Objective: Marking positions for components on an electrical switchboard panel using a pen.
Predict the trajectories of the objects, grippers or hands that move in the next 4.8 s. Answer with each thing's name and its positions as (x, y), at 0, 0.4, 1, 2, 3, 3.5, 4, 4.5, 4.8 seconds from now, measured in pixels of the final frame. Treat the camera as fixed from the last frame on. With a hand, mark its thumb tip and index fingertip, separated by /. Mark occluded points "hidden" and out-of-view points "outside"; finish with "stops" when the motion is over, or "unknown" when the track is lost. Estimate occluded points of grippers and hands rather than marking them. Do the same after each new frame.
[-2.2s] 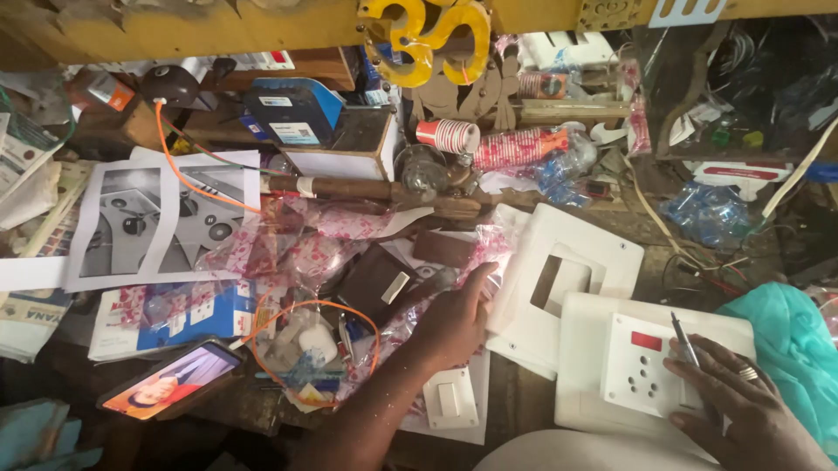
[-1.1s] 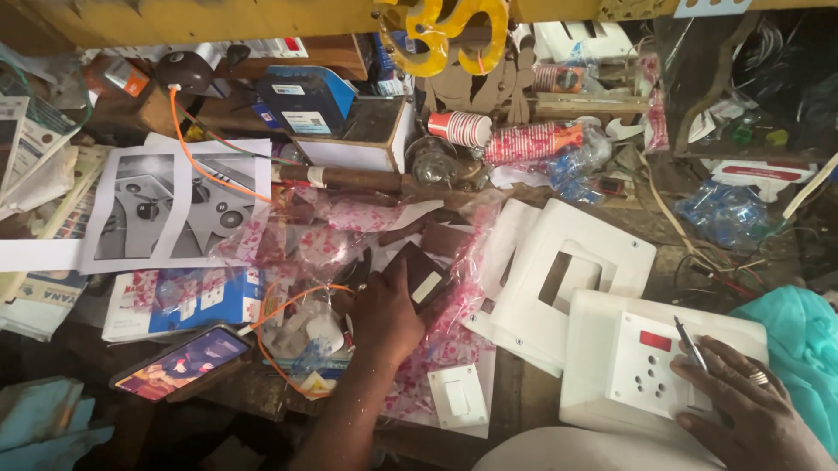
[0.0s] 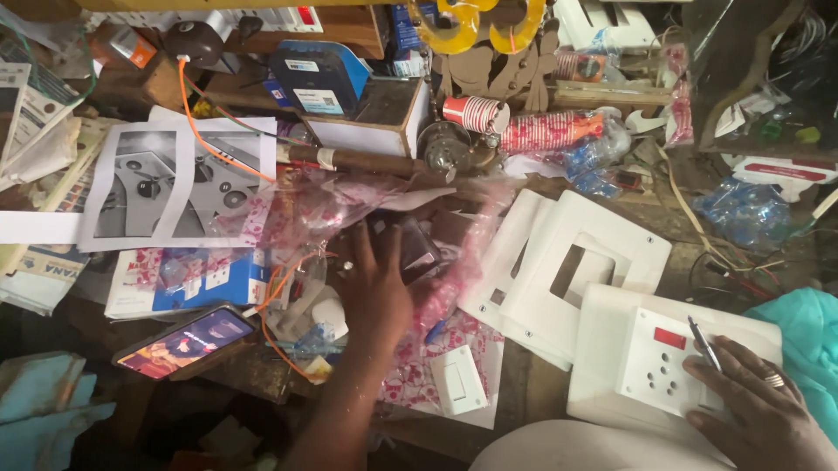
slim ballpoint pen: (706, 348) (706, 349) (701, 348) (704, 351) (713, 338) outside outside outside outside
black marker with blue end: hidden hidden hidden hidden hidden hidden (575, 337) (650, 357) (606, 362)
blue marker cap: hidden hidden hidden hidden hidden hidden (524, 295) (587, 311) (582, 304)
clear plastic wrapper with pink print: (458, 268) (516, 263) (506, 254) (462, 237) stops
small dark box with white label: (409, 246) (401, 259) (386, 255) (390, 247) hidden hidden hidden hidden hidden
left hand: (431, 280)/(394, 220) (485, 314)/(466, 274) (476, 290)/(456, 256) (366, 239)/(367, 218) (339, 373)/(346, 359) (409, 308)/(406, 288) (527, 296)/(528, 284) (587, 307)/(590, 302) (601, 316)/(604, 301)
right hand: (694, 417)/(695, 363) (695, 418)/(696, 366) (690, 416)/(693, 364) (691, 412)/(695, 365) (697, 417)/(695, 358) outside outside outside outside

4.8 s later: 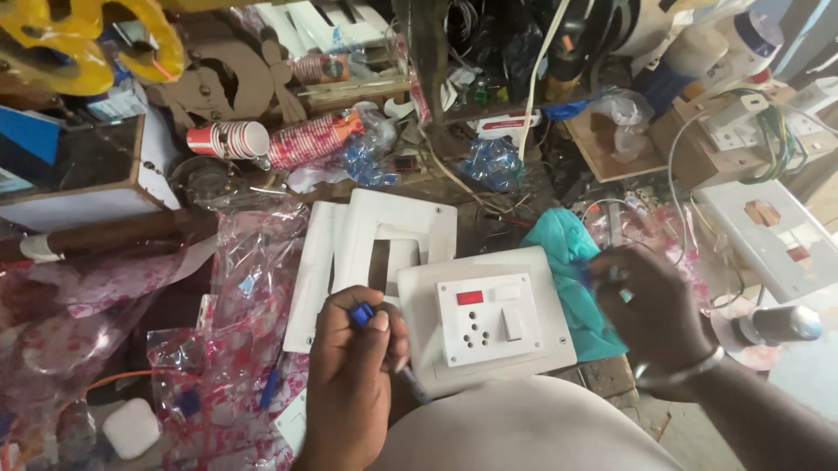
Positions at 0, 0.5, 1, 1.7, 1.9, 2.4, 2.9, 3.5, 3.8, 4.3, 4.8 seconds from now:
slim ballpoint pen: (611, 235) (481, 306) (489, 366) (473, 358) (466, 368) (534, 310) (589, 264) stops
black marker with blue end: (399, 364) hidden hidden hidden hidden (377, 381) (451, 348) (521, 307) (546, 292) (508, 276) (533, 296)
blue marker cap: (363, 315) (406, 346) (373, 338) (389, 348) (402, 356) (392, 346) (379, 333) (324, 352) (305, 358) (278, 359) (278, 359)
blue ballpoint pen cap: hidden (455, 351) (422, 339) (437, 350) (454, 363) (528, 297) (588, 242) stops
left hand: (382, 321)/(384, 303) (445, 349)/(442, 346) (405, 336)/(408, 329) (422, 350)/(422, 347) (437, 361)/(439, 355) (362, 319)/(379, 312) (365, 323)/(380, 317) (411, 432)/(419, 436) (313, 367)/(303, 353) (424, 357)/(389, 330) (407, 314)/(427, 317)
right hand: (601, 285)/(593, 272) (510, 362)/(482, 335) (525, 390)/(498, 352) (532, 383)/(494, 358) (516, 390)/(491, 362) (588, 290)/(579, 270) (535, 321)/(527, 286) (587, 359)/(550, 370) (541, 342)/(523, 292) (500, 358)/(494, 284) (507, 362)/(512, 286)

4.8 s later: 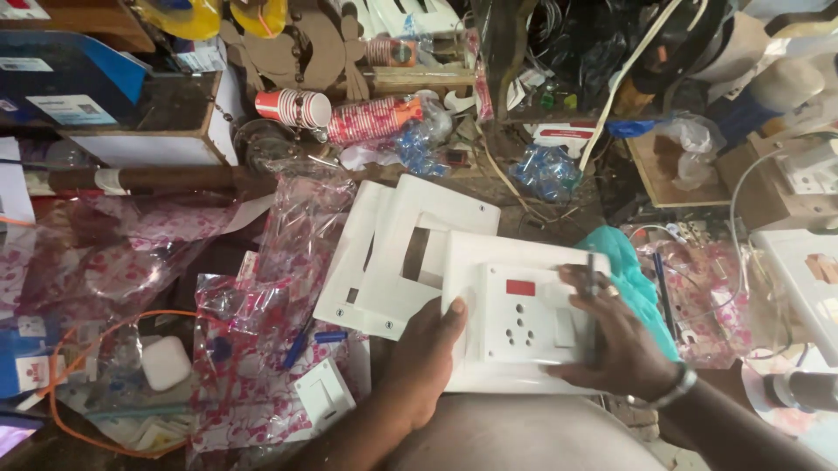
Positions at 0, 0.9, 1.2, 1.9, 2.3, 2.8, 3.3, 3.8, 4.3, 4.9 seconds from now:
white switchboard panel with socket and switch unit: (530, 315) (543, 356) (545, 358) (541, 355) (540, 354) (541, 357) (539, 353) (534, 353) (535, 355) (519, 354)
black marker with blue end: (591, 307) (673, 330) (678, 331) (665, 321) (663, 322) (666, 323) (663, 318) (656, 316) (655, 318) hidden
left hand: (461, 303)/(475, 311) (463, 381)/(455, 304) (471, 372)/(455, 304) (462, 364)/(476, 340) (469, 365)/(480, 331) (473, 369)/(483, 334) (471, 365)/(481, 343) (469, 363)/(478, 332) (471, 366)/(473, 336) (467, 371)/(471, 335)
right hand: (550, 370)/(571, 294) (629, 436)/(653, 318) (630, 440)/(654, 322) (635, 439)/(641, 315) (635, 434)/(634, 310) (638, 436)/(641, 313) (636, 435)/(640, 307) (635, 432)/(632, 304) (635, 430)/(629, 302) (661, 325)/(652, 311)

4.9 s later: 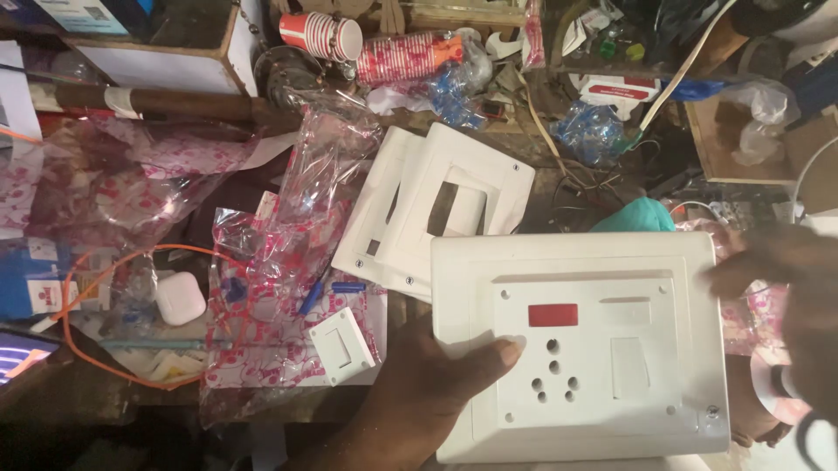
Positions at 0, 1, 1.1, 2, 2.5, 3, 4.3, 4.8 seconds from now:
white switchboard panel with socket and switch unit: (580, 345) (551, 354) (552, 356) (554, 333) (554, 328) (562, 320) hidden hidden
black marker with blue end: hidden (567, 302) (556, 307) (588, 420) (510, 432) hidden (800, 311) (796, 309)
left hand: (510, 355)/(511, 313) (502, 353)/(495, 301) (498, 355)/(479, 286) (493, 345)/(482, 285) (494, 347)/(471, 273) (498, 354)/(466, 278) unknown
right hand: (714, 319)/(704, 301) (519, 319)/(531, 273) (518, 320)/(524, 283) (574, 413)/(584, 393) outside/(540, 438) (564, 442)/(550, 424) (738, 313)/(763, 284) (731, 313)/(757, 285)

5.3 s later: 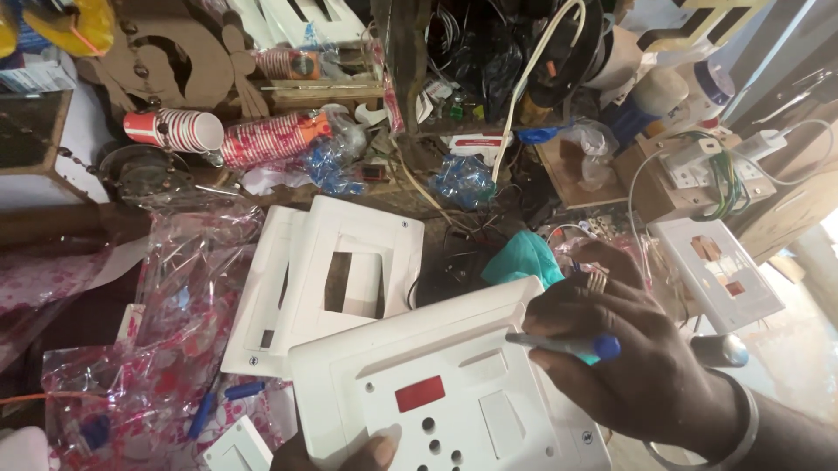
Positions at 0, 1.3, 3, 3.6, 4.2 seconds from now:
black marker with blue end: (564, 344) (627, 458) (581, 316) (550, 324) (550, 315)
right hand: (538, 351)/(543, 324) (575, 452)/(595, 425) (549, 329)/(556, 307) (523, 333)/(525, 312) (520, 326)/(523, 304)

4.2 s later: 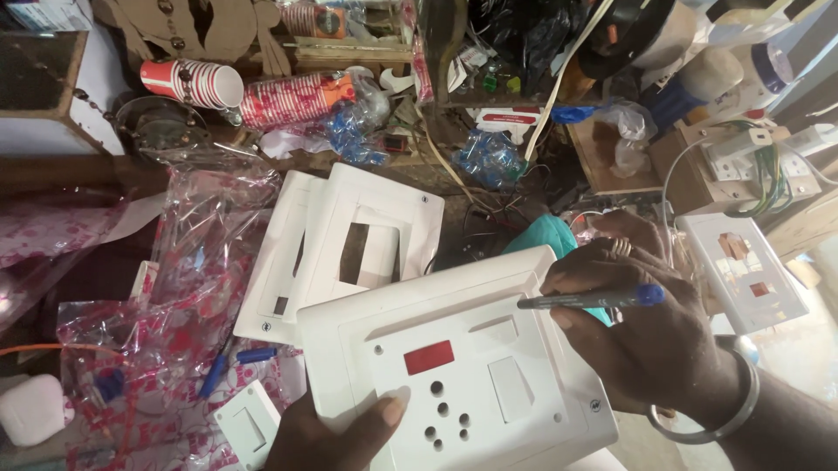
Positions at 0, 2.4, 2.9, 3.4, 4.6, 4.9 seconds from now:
black marker with blue end: (592, 300) (619, 321) (595, 316) (717, 349) (665, 373) (645, 277)
right hand: (555, 310)/(564, 287) (584, 327)/(593, 304) (561, 323)/(574, 301) (654, 354)/(661, 318) (620, 374)/(609, 374) (598, 289)/(609, 263)

